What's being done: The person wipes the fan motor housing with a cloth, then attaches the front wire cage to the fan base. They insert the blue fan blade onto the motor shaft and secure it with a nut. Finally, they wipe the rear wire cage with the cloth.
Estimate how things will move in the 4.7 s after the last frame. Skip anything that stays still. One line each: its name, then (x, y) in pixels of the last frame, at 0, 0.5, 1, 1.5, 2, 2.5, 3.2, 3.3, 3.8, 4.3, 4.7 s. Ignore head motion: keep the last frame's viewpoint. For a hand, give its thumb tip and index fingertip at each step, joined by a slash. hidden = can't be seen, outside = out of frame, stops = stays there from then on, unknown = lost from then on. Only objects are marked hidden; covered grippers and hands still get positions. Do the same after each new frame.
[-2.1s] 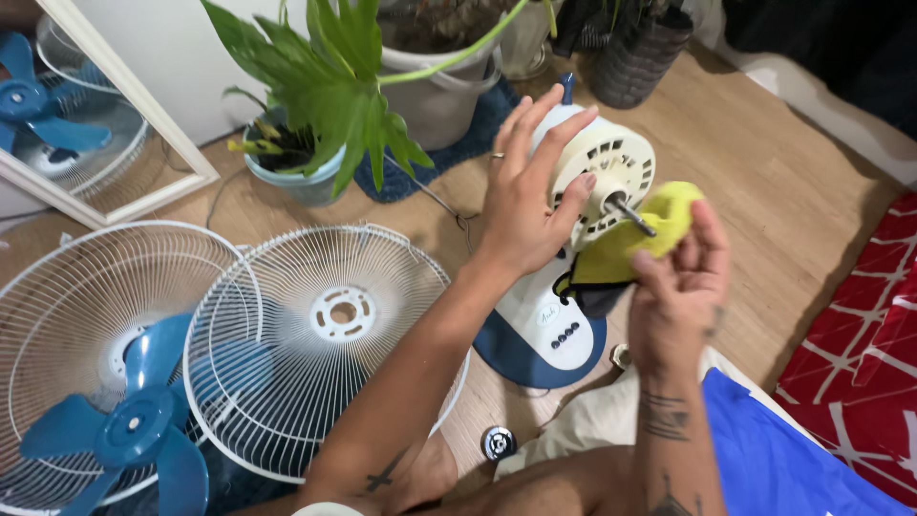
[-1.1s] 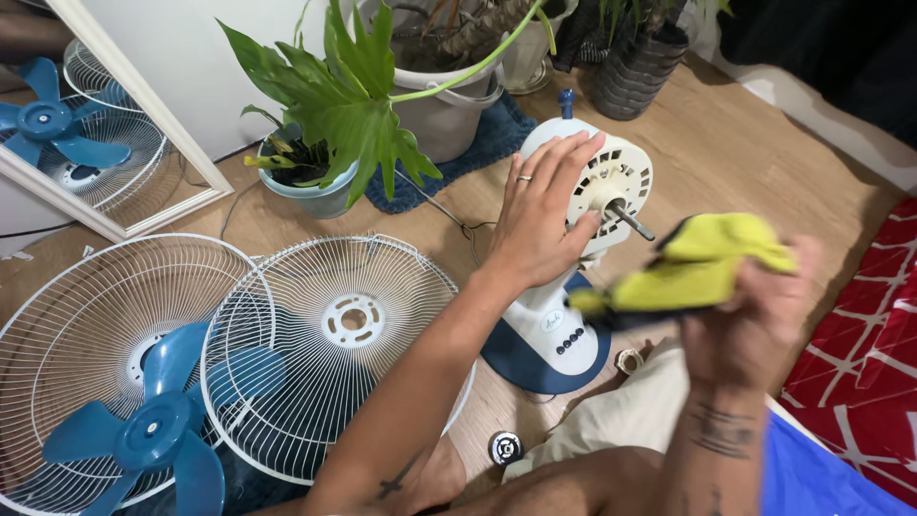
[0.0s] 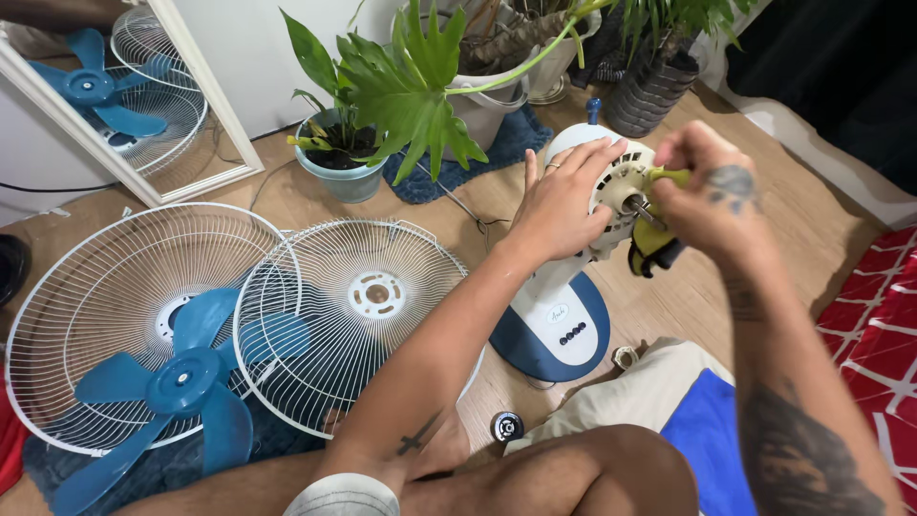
yellow and grey cloth: (653, 236) (683, 276) (627, 218) (634, 252) (646, 221) (610, 259) (550, 246) (541, 261) (618, 127) (452, 217) (178, 357)
white fan motor and stand with blue base: (590, 204) (595, 201) (595, 201) (595, 201) (595, 201) (595, 201) (613, 220) (611, 218) (612, 219) (600, 218) (600, 218)
left hand: (599, 210)/(622, 142) (642, 329)/(618, 277) (610, 260)/(601, 253) (597, 282)/(593, 271) (632, 229)/(616, 206) (566, 246)/(555, 228) (545, 239)/(542, 225) (521, 228)/(522, 221) (621, 132)/(619, 115) (423, 181)/(422, 182) (200, 308)/(183, 323)
right hand: (659, 183)/(660, 165) (755, 244)/(715, 217) (629, 212)/(658, 198) (635, 256)/(662, 248) (639, 239)/(670, 226) (632, 281)/(648, 265) (671, 211)/(669, 188) (677, 217)/(666, 198) (667, 225)/(663, 200) (632, 254)/(621, 256) (409, 354)/(414, 316)

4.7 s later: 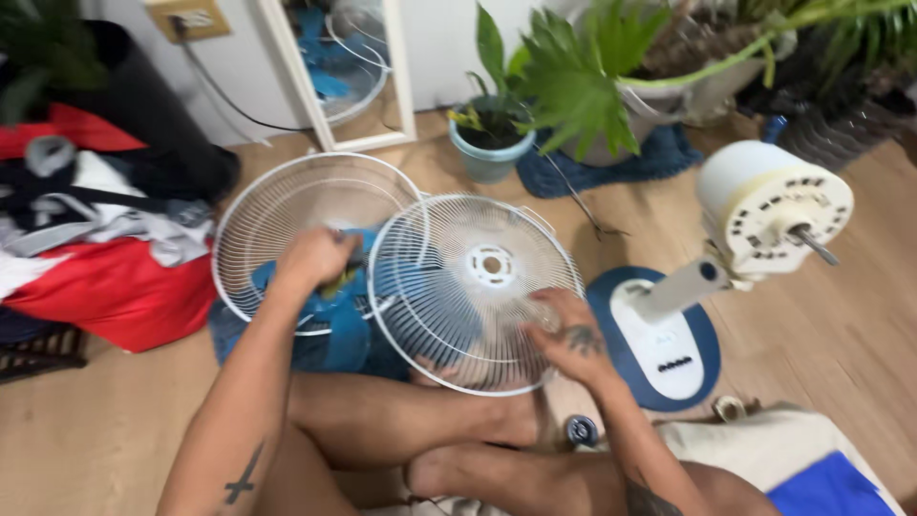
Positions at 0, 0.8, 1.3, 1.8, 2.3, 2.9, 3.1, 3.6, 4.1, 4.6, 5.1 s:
yellow and grey cloth: (341, 269) (371, 298) (399, 317) (427, 335) stops
white wire cage with open hub: (484, 281) (520, 257) (569, 216) (746, 184) (818, 236) (770, 187) (649, 141) (410, 160) (489, 148) (672, 194) (793, 232)
left hand: (360, 237)/(342, 246) (390, 268)/(383, 253) (453, 296)/(445, 252) (485, 205)/(511, 203) (573, 239)/(585, 239) (517, 257)/(524, 232) (357, 193)/(340, 149) (174, 173)/(185, 183) (244, 147)/(273, 145) (442, 211)/(453, 194) (574, 208)/(580, 199)
right hand: (521, 325)/(533, 293) (480, 313)/(468, 263) (724, 196)/(697, 162) outside outside/(876, 380) outside outside (632, 74)/(615, 97) (826, 129)/(914, 71) (898, 323)/(856, 297) outside

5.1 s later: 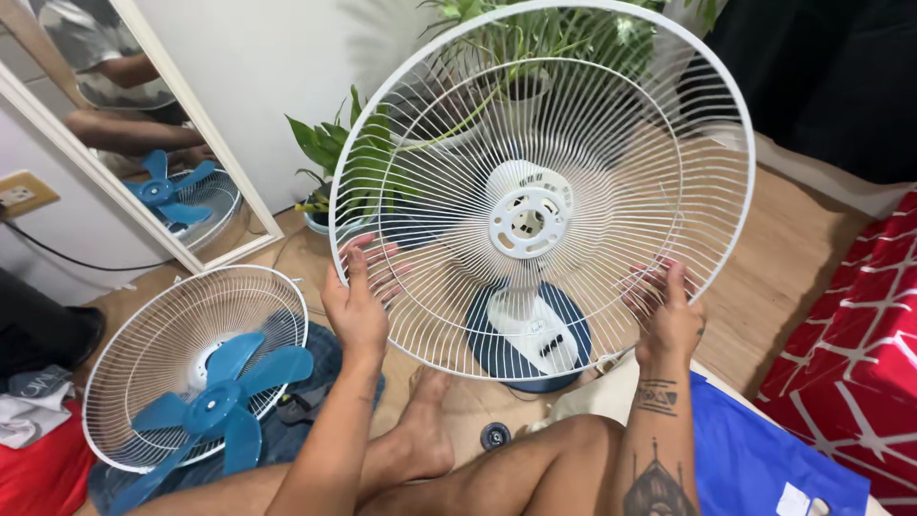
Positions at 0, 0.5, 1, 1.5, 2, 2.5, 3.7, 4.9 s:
white wire cage with open hub: (533, 214) (562, 248) (552, 214) (547, 211) stops
cream plastic lock nut: (608, 364) (608, 364) (608, 364) (608, 364) (608, 364) (608, 364) (608, 364) (705, 300)
left hand: (353, 253)/(370, 243) (417, 286)/(422, 281) (415, 289)/(425, 281) (411, 279)/(420, 274) (416, 287)/(425, 282) (428, 296)/(437, 289) (424, 286)/(424, 275) (424, 293)/(425, 278)
right hand: (683, 266)/(664, 263) (673, 106)/(672, 108) (783, 157)/(858, 115) (708, 201)/(701, 205) (690, 187)/(684, 193) (687, 165)/(678, 174) (726, 192)/(704, 191) (724, 320)/(710, 305)

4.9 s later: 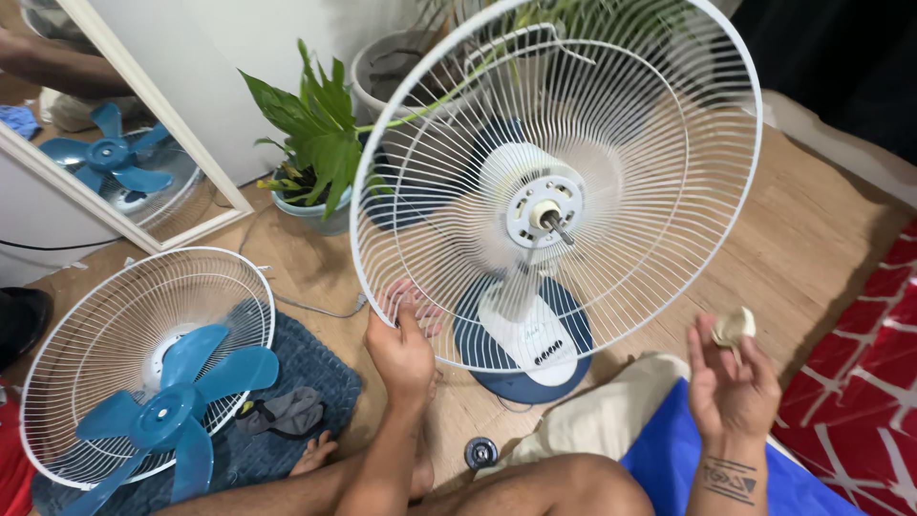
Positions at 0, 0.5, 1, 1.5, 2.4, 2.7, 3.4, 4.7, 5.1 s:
cream plastic lock nut: (734, 327) (565, 242) (530, 229) (515, 220) (516, 228) (513, 230) (534, 223) stops
right hand: (747, 340)/(732, 320) (561, 259)/(589, 217) (539, 246)/(559, 205) (540, 234)/(550, 197) (517, 227)/(576, 212) (526, 237)/(560, 202) (537, 234)/(560, 195) (549, 245)/(589, 216) (536, 245)/(575, 192)

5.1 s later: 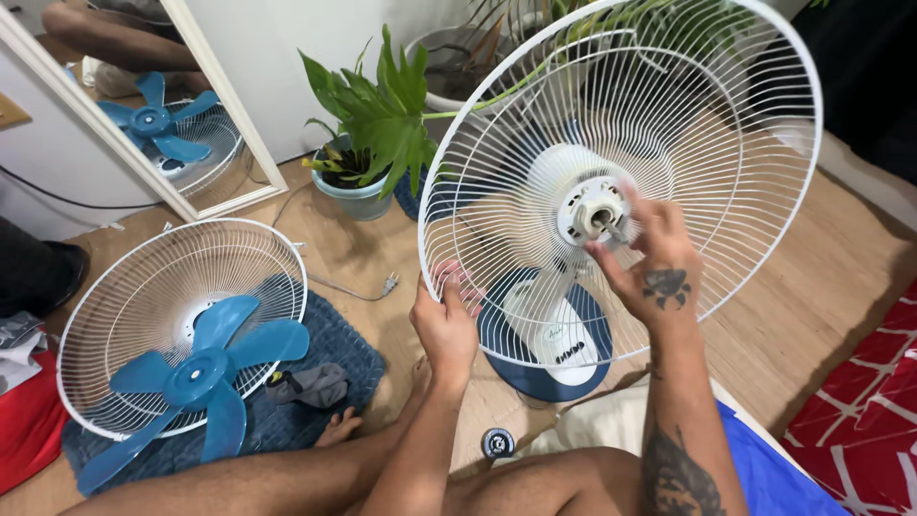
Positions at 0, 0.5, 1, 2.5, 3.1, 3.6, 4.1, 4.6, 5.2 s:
left hand: (452, 276)/(455, 261) (452, 279)/(454, 261) (452, 276)/(455, 260) (455, 277)/(458, 260) (452, 272)/(455, 257) (459, 276)/(462, 259) (413, 219)/(451, 210) (571, 157)/(580, 163) (561, 166)/(565, 169)
right hand: (581, 242)/(626, 194) (574, 219)/(615, 210) (576, 227)/(623, 221) (577, 214)/(622, 224) (573, 210)/(612, 215) (578, 210)/(606, 203) (578, 215)/(606, 198) (572, 215)/(606, 205) (568, 226)/(626, 217)

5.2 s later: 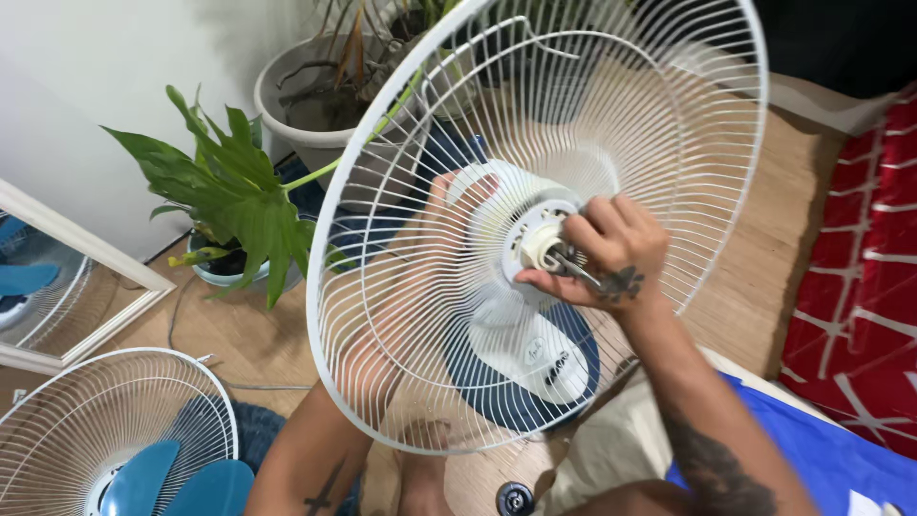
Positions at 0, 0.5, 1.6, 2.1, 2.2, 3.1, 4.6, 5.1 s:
white wire cage with open hub: (542, 229) (542, 229) (542, 229) (542, 229) (542, 229) (546, 238) (543, 245) (524, 244)
white fan motor and stand with blue base: (521, 249) (526, 247) (506, 243) (507, 247) (505, 244) (513, 249) (516, 265) (500, 258)
left hand: (482, 189)/(488, 183) (483, 194)/(489, 190) (485, 155)/(489, 152) (494, 163)/(496, 161) (495, 165)/(497, 163) (500, 162)/(499, 157) (507, 230)/(501, 222) (530, 259)/(518, 246)
right hand: (512, 269)/(576, 235) (524, 245)/(584, 252) (509, 252)/(548, 223) (520, 241)/(552, 230) (522, 244)/(555, 229) (528, 282)/(589, 210) (611, 301)/(632, 261) (582, 312)/(601, 271)

